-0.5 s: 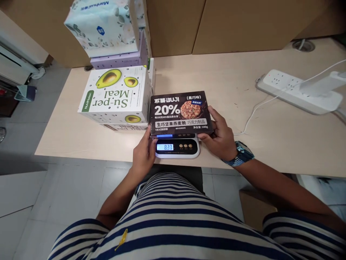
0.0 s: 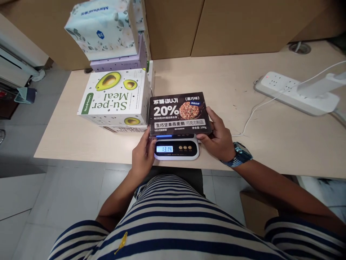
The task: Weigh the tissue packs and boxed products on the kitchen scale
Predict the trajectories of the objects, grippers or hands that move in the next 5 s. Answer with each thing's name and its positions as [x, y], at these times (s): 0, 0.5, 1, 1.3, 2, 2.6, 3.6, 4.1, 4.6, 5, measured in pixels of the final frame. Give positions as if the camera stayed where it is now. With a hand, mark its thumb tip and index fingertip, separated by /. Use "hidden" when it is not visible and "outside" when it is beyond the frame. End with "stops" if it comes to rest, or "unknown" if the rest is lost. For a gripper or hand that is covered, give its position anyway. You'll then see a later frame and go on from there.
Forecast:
dark brown oat crisp box: [180, 116] [180, 114] [180, 114] [180, 114] [180, 114] [180, 115] [217, 101] [216, 67] [212, 58] [221, 58]
left hand: [155, 141]/[151, 126] [155, 141]/[151, 129] [155, 140]/[151, 131] [156, 140]/[152, 131] [156, 141]/[152, 133] [155, 141]/[149, 131] [208, 126]/[198, 107] [163, 138]/[165, 125] [110, 133]/[78, 119] [57, 109]/[76, 100]
right hand: [193, 137]/[204, 106] [194, 138]/[205, 106] [193, 138]/[205, 106] [193, 137]/[205, 104] [193, 137]/[205, 107] [199, 137]/[206, 109] [224, 119]/[227, 102] [220, 81]/[221, 69] [221, 70]/[221, 56] [166, 94]/[179, 66]

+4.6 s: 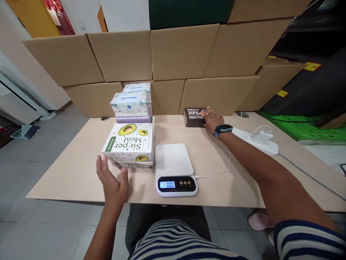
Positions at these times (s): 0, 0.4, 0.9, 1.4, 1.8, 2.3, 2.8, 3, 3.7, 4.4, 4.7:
white avocado Super Meal box: [130, 142] [130, 142] [161, 141] [188, 154] [184, 152] [182, 151] stops
left hand: [125, 168]/[105, 155] [91, 146]/[99, 140] [127, 169]/[130, 134] [169, 166]/[165, 144] [167, 170]/[172, 155] [162, 169]/[159, 152] [154, 172]/[152, 152] [150, 172]/[149, 154] [148, 171]/[148, 158] [149, 170]/[148, 157] [152, 171]/[151, 157]
right hand: [204, 124]/[202, 116] [170, 139]/[177, 122] [194, 164]/[182, 133] unknown

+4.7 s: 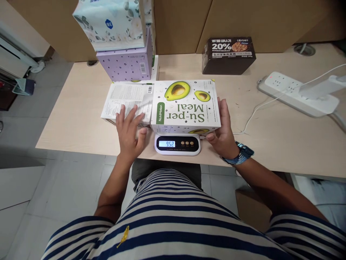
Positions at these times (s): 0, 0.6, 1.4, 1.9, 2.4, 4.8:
dark brown oat crisp box: [229, 55] [229, 55] [234, 43] [246, 42] [257, 42] [237, 32]
white avocado Super Meal box: [185, 106] [237, 92] [235, 85] [240, 80] [238, 83] [231, 61]
left hand: [145, 130]/[145, 115] [199, 127]/[180, 93] [238, 43]/[225, 30] unknown
right hand: [205, 141]/[221, 98] [257, 127]/[262, 91] [220, 106]/[230, 82] [216, 105]/[228, 82] [216, 104]/[230, 80] [252, 44]/[267, 26]

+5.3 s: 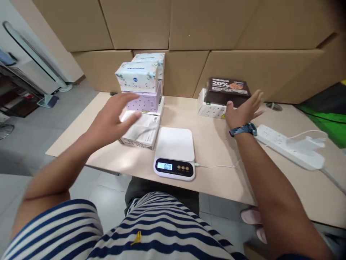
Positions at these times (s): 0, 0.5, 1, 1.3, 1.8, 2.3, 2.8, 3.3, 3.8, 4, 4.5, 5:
white Super Meal box with brown label: [141, 130] [137, 131] [185, 137] [185, 134] [186, 135] [188, 136] [188, 136] [188, 135] [189, 135] [189, 135] [189, 135] [182, 135]
left hand: [142, 115]/[141, 102] [122, 142]/[124, 124] [163, 148]/[163, 123] [150, 122]/[162, 113] [158, 127]/[165, 116] [157, 127]/[165, 116] [153, 128]/[163, 115] [151, 125]/[162, 116] [150, 121]/[161, 114] [151, 124]/[161, 114] [149, 123]/[158, 114] [149, 125]/[156, 115]
right hand: [228, 102]/[248, 92] [143, 140]/[152, 117] [198, 155]/[215, 126] [212, 152]/[212, 122] [217, 146]/[206, 123] [225, 146]/[212, 123] [230, 144]/[212, 123] [229, 144]/[211, 124] [229, 143]/[210, 124] [230, 144]/[212, 124] [230, 140]/[213, 125] [218, 137]/[205, 122]

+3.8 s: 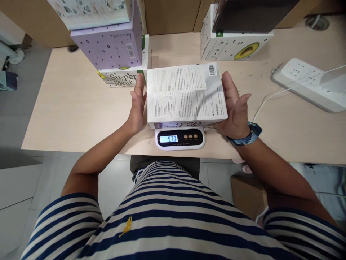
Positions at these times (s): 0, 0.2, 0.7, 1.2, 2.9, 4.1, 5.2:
dark brown oat crisp box: [253, 12] [253, 12] [253, 12] [253, 12] [160, 25] [157, 68] outside
white Super Meal box with brown label: [186, 95] [186, 95] [186, 95] [177, 96] [250, 0] [238, 9] [239, 11]
left hand: [127, 83]/[143, 70] [130, 88]/[144, 70] [126, 87]/[139, 69] [124, 89]/[135, 71] [107, 27]/[129, 43] [125, 72]/[141, 78] outside
right hand: [247, 95]/[217, 71] [248, 96]/[219, 71] [247, 90]/[221, 72] [232, 89]/[208, 70] outside outside [267, 51]/[257, 52]

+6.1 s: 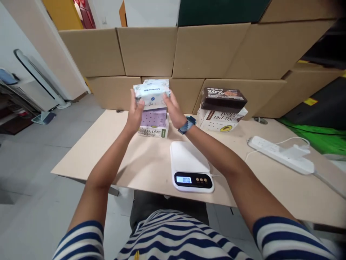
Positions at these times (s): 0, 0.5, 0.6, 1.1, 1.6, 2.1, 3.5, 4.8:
dark brown oat crisp box: [223, 100] [223, 100] [223, 100] [223, 100] [229, 93] [226, 93] [236, 100] [236, 100]
floral Manhua tissue pack: [152, 95] [196, 148] [195, 149] [195, 149] [195, 149] [195, 149] [199, 149] [235, 136]
left hand: [141, 94]/[135, 85] [177, 162]/[173, 141] [179, 157]/[167, 135] unknown
right hand: [167, 91]/[164, 84] [236, 152]/[216, 158] [230, 144]/[212, 150] [216, 133]/[224, 118] [227, 106]/[231, 90] [230, 104]/[229, 91] [200, 149]/[215, 126] [229, 144]/[252, 127]

